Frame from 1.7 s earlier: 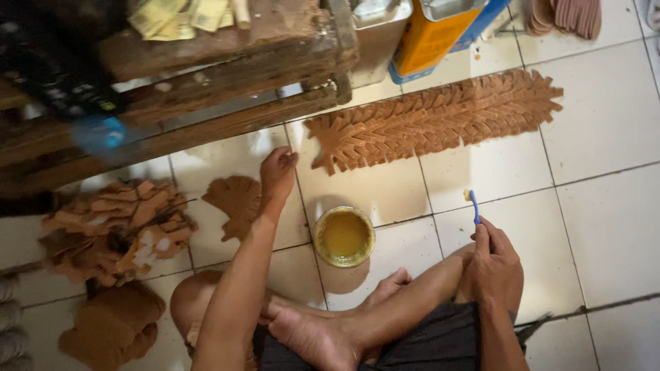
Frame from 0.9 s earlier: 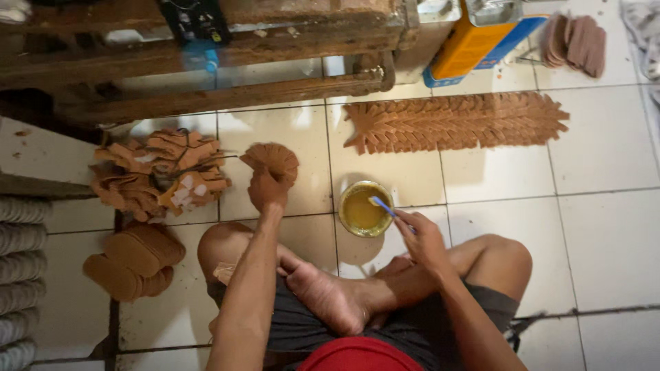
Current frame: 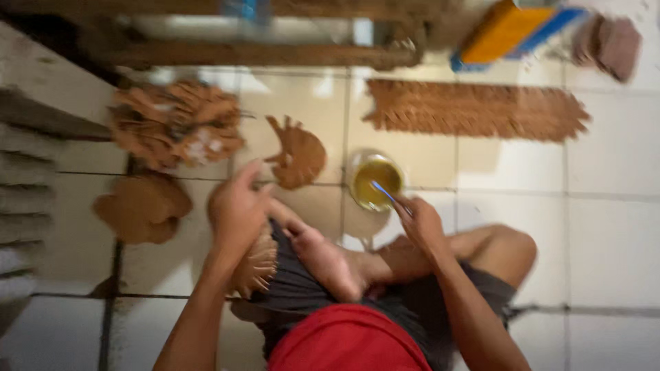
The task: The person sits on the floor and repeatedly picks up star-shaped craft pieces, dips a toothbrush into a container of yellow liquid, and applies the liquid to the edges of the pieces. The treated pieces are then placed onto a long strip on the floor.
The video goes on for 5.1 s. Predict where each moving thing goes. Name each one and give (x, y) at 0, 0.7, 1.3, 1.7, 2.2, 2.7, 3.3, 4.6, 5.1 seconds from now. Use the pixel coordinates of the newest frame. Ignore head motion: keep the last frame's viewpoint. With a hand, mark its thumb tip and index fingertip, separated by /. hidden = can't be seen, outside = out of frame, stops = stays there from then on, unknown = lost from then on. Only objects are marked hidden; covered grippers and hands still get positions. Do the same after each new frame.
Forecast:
blue toothbrush: (390, 197) (545, 189) (467, 172) (467, 196) (432, 204) (491, 173) (446, 204) (431, 207) (434, 196)
tan star-shaped cutout: hidden hidden (363, 201) (380, 208) (377, 221) (371, 202) (363, 213) (354, 204) (355, 206)
left hand: (267, 193)/(255, 172) (249, 230)/(238, 223) (354, 182)/(362, 177) (383, 187)/(398, 163) (379, 204)/(393, 181) (371, 206)/(384, 184) (368, 215)/(382, 197) (372, 226)/(386, 204) (371, 230)/(382, 204)
right hand: (395, 204)/(395, 198) (551, 212)/(553, 200) (478, 196)/(471, 180) (478, 220)/(478, 199) (449, 221)/(441, 201) (497, 200)/(495, 190) (458, 229)/(455, 208) (447, 231)/(444, 211) (451, 226)/(446, 208)

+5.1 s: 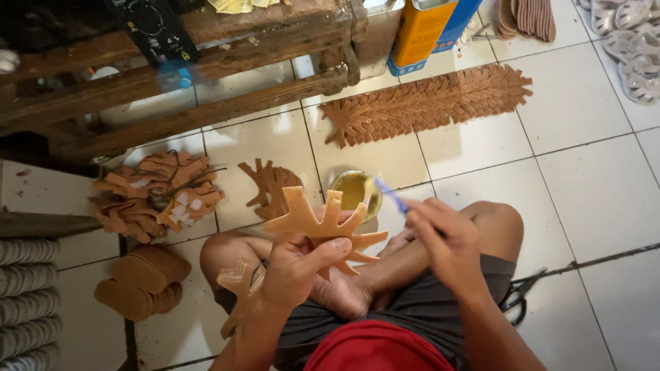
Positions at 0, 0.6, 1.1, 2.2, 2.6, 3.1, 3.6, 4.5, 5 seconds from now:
blue toothbrush: (393, 197) (391, 206) (390, 213) (382, 203) (404, 204) (397, 208) (373, 206) (368, 203) (441, 190)
tan star-shaped cutout: (322, 227) (315, 219) (317, 217) (305, 207) (304, 205) (310, 208) (298, 206) (301, 218) (282, 214)
left hand: (342, 244)/(347, 218) (337, 223)/(329, 202) (333, 220)/(331, 198) (329, 207)/(334, 193) (327, 205)/(329, 189) (332, 210)/(343, 201) (320, 201)/(333, 193) (291, 224)/(303, 215) (296, 217)/(304, 214)
right hand: (415, 219)/(407, 204) (409, 227)/(402, 208) (410, 232)/(402, 215) (397, 224)/(393, 204) (416, 222)/(409, 207) (378, 223)/(379, 222) (385, 224)/(379, 206) (373, 208)/(372, 200) (454, 209)/(453, 203)

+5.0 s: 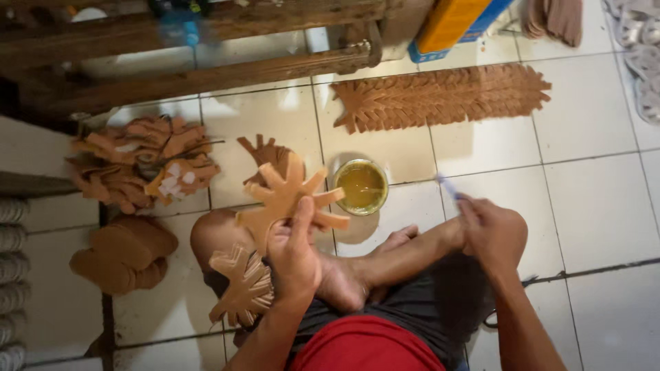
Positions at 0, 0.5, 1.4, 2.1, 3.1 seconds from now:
blue toothbrush: (450, 189) (400, 193) (409, 202) (477, 189) (491, 184)
tan star-shaped cutout: (289, 199) (316, 192) (314, 180) (310, 177) (336, 118)
left hand: (305, 204)/(312, 201) (334, 199)/(348, 206) (340, 185)/(350, 171) (330, 182)/(337, 175) (330, 113)/(332, 119)
right hand: (461, 209)/(460, 203) (416, 216)/(415, 198) (421, 221)/(416, 202) (485, 201)/(471, 196) (493, 201)/(489, 197)

